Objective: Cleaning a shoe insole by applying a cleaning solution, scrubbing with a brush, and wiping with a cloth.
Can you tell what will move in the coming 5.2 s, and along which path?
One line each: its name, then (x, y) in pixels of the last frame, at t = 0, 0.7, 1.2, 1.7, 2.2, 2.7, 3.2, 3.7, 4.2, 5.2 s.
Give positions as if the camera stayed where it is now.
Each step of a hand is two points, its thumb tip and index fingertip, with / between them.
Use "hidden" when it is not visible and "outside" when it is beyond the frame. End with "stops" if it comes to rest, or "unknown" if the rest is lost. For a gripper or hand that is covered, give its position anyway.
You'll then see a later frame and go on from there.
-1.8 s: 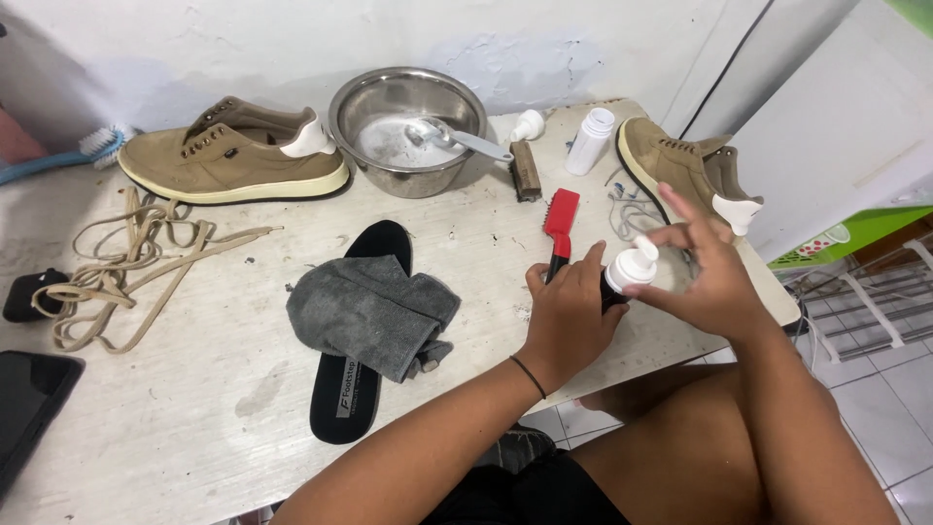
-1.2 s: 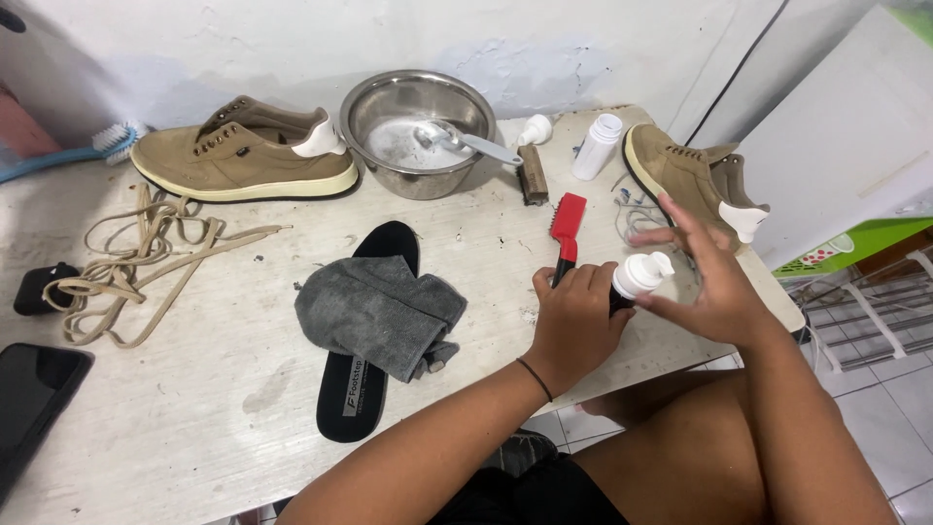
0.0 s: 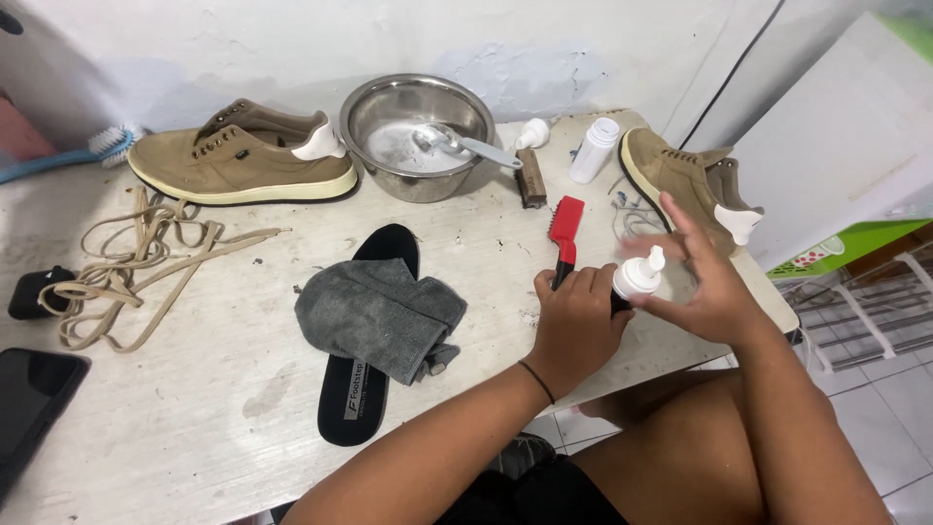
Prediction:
gray cloth: (379, 318) (379, 318) (379, 318) (379, 318) (379, 318) (383, 317) (384, 319) (372, 356) (235, 377) (242, 378)
black insole with blue underside: (367, 335) (367, 335) (367, 335) (367, 335) (367, 335) (367, 335) (367, 335) (388, 323) (369, 394) (369, 394)
left hand: (631, 308)/(612, 274) (631, 311)/(615, 276) (632, 314)/(617, 279) (633, 313)/(617, 281) (606, 394)/(590, 315) (425, 368)/(405, 328) (397, 360)/(395, 336) (384, 397)/(378, 383) (219, 390)/(208, 402) (222, 393)/(213, 408)
right hand: (625, 306)/(658, 199) (628, 320)/(678, 192) (626, 306)/(670, 194) (622, 305)/(662, 212) (849, 328)/(911, 268) (749, 463)/(772, 435) (725, 430)/(736, 408) (715, 430)/(724, 408) (710, 433)/(723, 415) (736, 442)/(744, 429)

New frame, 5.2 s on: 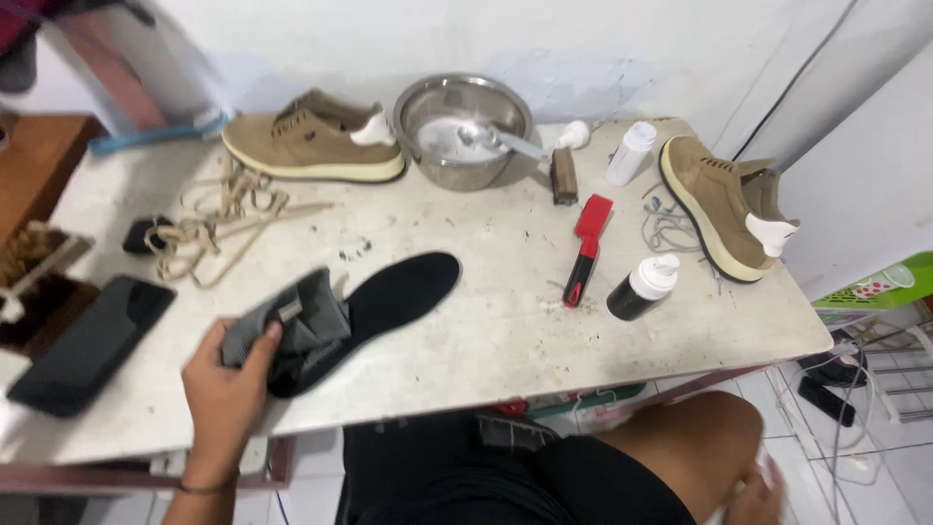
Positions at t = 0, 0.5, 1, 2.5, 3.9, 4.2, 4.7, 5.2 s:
gray cloth: (289, 321) (288, 330) (290, 326) (269, 385) stops
black insole with blue underside: hidden hidden hidden (598, 389) (354, 354) (406, 408) (424, 412) (437, 406)
left hand: (272, 327)/(264, 339) (270, 335)/(260, 347) (267, 332)/(256, 344) (482, 422)/(496, 379) (261, 336)/(298, 319) (338, 342)/(370, 331) (394, 396)/(335, 333) (358, 383)/(457, 367)

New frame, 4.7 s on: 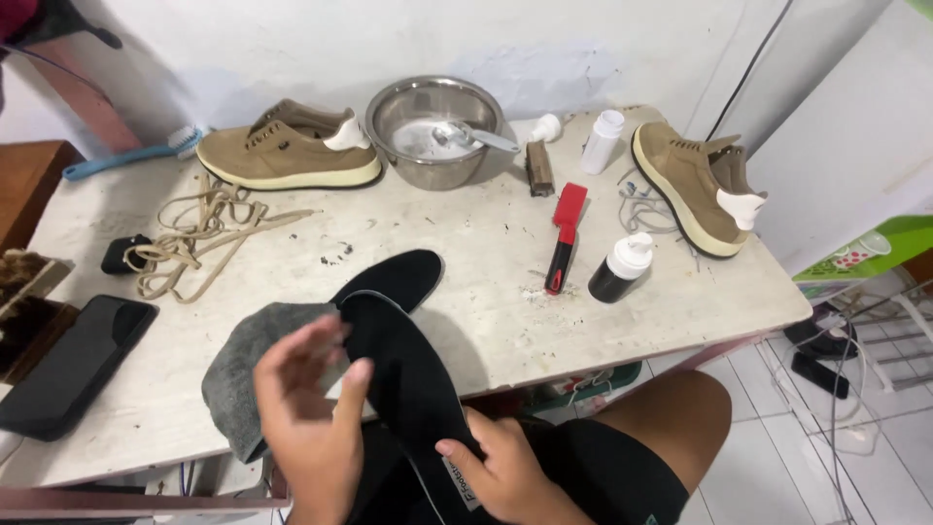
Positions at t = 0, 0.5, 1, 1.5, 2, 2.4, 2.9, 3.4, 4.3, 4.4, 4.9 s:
black foam bottle with white pump: (621, 268) (621, 268) (621, 268) (621, 268) (621, 268) (621, 268) (621, 268) (621, 268) (636, 295) stops
gray cloth: (255, 367) (255, 367) (255, 367) (255, 367) (255, 367) (255, 367) (297, 359) (168, 317) (183, 295) stops
black insole with blue underside: (373, 296) (373, 296) (373, 296) (373, 296) (373, 296) (373, 296) (373, 296) (373, 296) (334, 300) (356, 302) (361, 311)
black insole with blue underside: (417, 401) (428, 393) (417, 395) (370, 373) (324, 345) (471, 416) (839, 374) (686, 274) stops
left hand: (383, 382)/(321, 325) (347, 372)/(445, 352) (376, 395)/(426, 349) (305, 352)/(376, 315) (212, 342)/(275, 257) (454, 495)/(416, 333) (331, 417)/(297, 319) (144, 360)/(147, 304) (392, 395)/(345, 320) (414, 397)/(373, 320) (414, 383)/(409, 332)
right hand: (441, 441)/(429, 407) (498, 480)/(481, 436) (411, 433)/(413, 373) (395, 473)/(373, 444) (422, 502)/(417, 483) (562, 423)/(569, 405) (801, 385)/(798, 392) (739, 279)/(783, 258) (630, 283)/(647, 260) (625, 277)/(642, 258) (619, 278)/(641, 253)

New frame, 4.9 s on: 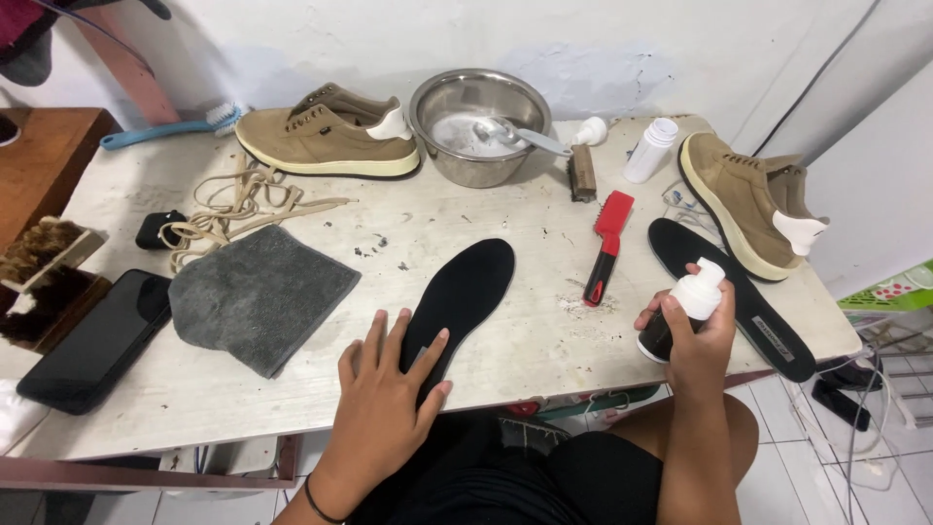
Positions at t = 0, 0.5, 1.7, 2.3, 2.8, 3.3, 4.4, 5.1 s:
gray cloth: (261, 298) (261, 298) (261, 298) (261, 298) (261, 298) (261, 298) (284, 279) (557, 350)
black insole with blue underside: (449, 321) (468, 322) (460, 323) (417, 223) (412, 236) (348, 223) (127, 347) (203, 332)
left hand: (448, 384)/(445, 332) (443, 369)/(431, 289) (491, 351)/(502, 292) (406, 217)/(405, 191) (431, 230)/(409, 187) (327, 174)/(360, 183) (259, 298)/(264, 289) (569, 390)/(599, 360)

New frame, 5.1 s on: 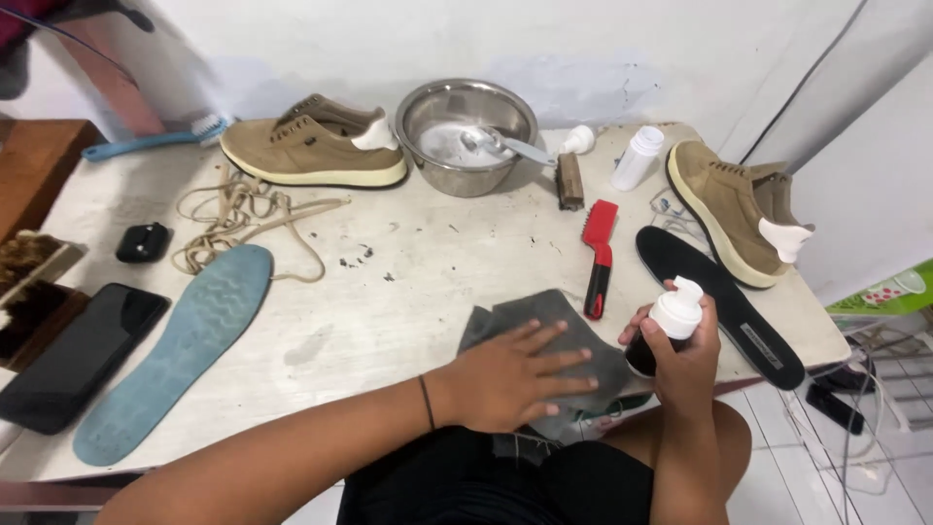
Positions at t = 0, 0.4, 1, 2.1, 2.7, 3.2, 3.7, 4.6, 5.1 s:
black foam bottle with white pump: (665, 328) (663, 330) (674, 328) (677, 332) (680, 334) (683, 314) (439, 258) (446, 298) (455, 322)
gray cloth: (542, 365) (433, 292) (491, 353) (533, 250) stops
black insole with blue underside: (178, 350) (178, 350) (178, 350) (194, 355) (371, 326) (407, 323) (399, 320) (397, 309) (395, 307)
left hand: (556, 405)/(586, 374) (464, 325)/(469, 283) (518, 388)/(541, 334) (267, 334)/(184, 262) (411, 282)/(372, 235) (429, 322)/(428, 269) (387, 317)/(394, 286) (387, 306)/(388, 274) (386, 304)/(387, 274)
right hand: (644, 319)/(666, 283) (645, 320)/(667, 287) (660, 319)/(681, 282) (664, 319)/(682, 290) (672, 321)/(691, 293) (676, 299)/(718, 275) (436, 281)/(413, 230) (433, 309)/(423, 262) (443, 336)/(430, 285)

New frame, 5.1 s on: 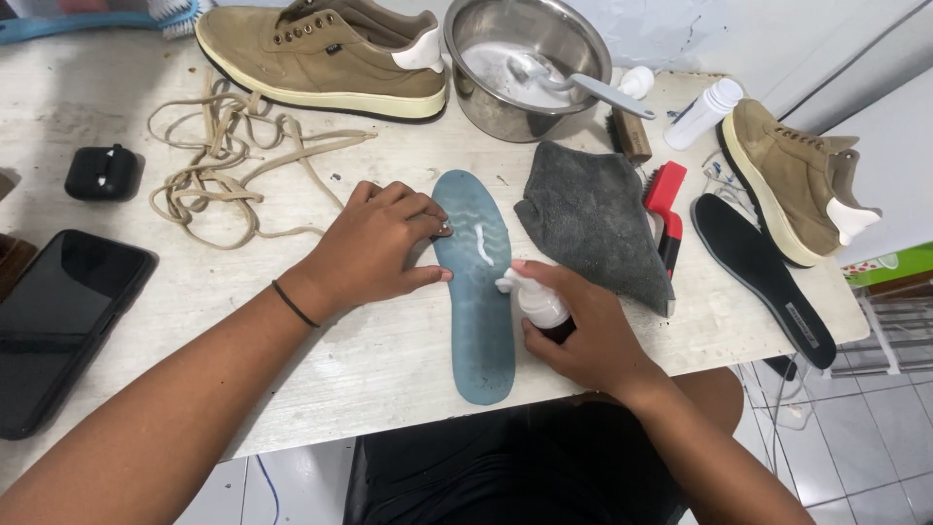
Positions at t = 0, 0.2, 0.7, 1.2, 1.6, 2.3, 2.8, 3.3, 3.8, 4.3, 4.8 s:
black foam bottle with white pump: (542, 305) (546, 326) (548, 236) (533, 205) (534, 210) (566, 223) (548, 205) (524, 221) (539, 209) (656, 179) (746, 247)
black insole with blue underside: (477, 286) (476, 285) (477, 294) (477, 297) (478, 298) (477, 298) (479, 307) (481, 306) (480, 307) (481, 291) (479, 291)
left hand: (446, 274)/(442, 236) (446, 273)/(442, 235) (444, 279)/(442, 244) (447, 282)/(445, 244) (448, 283)/(446, 243) (448, 281)/(445, 242) (453, 289)/(449, 250) (456, 290)/(450, 249) (455, 290)/(449, 249) (446, 278)/(448, 238) (446, 271)/(453, 239)
right hand: (524, 319)/(514, 260) (526, 341)/(517, 291) (530, 258)/(534, 198) (514, 226)/(517, 172) (514, 228)/(518, 178) (550, 238)/(570, 162) (535, 225)/(553, 189) (514, 236)/(514, 207) (529, 226)/(535, 189) (643, 194)/(753, 130) (728, 249)/(832, 217)

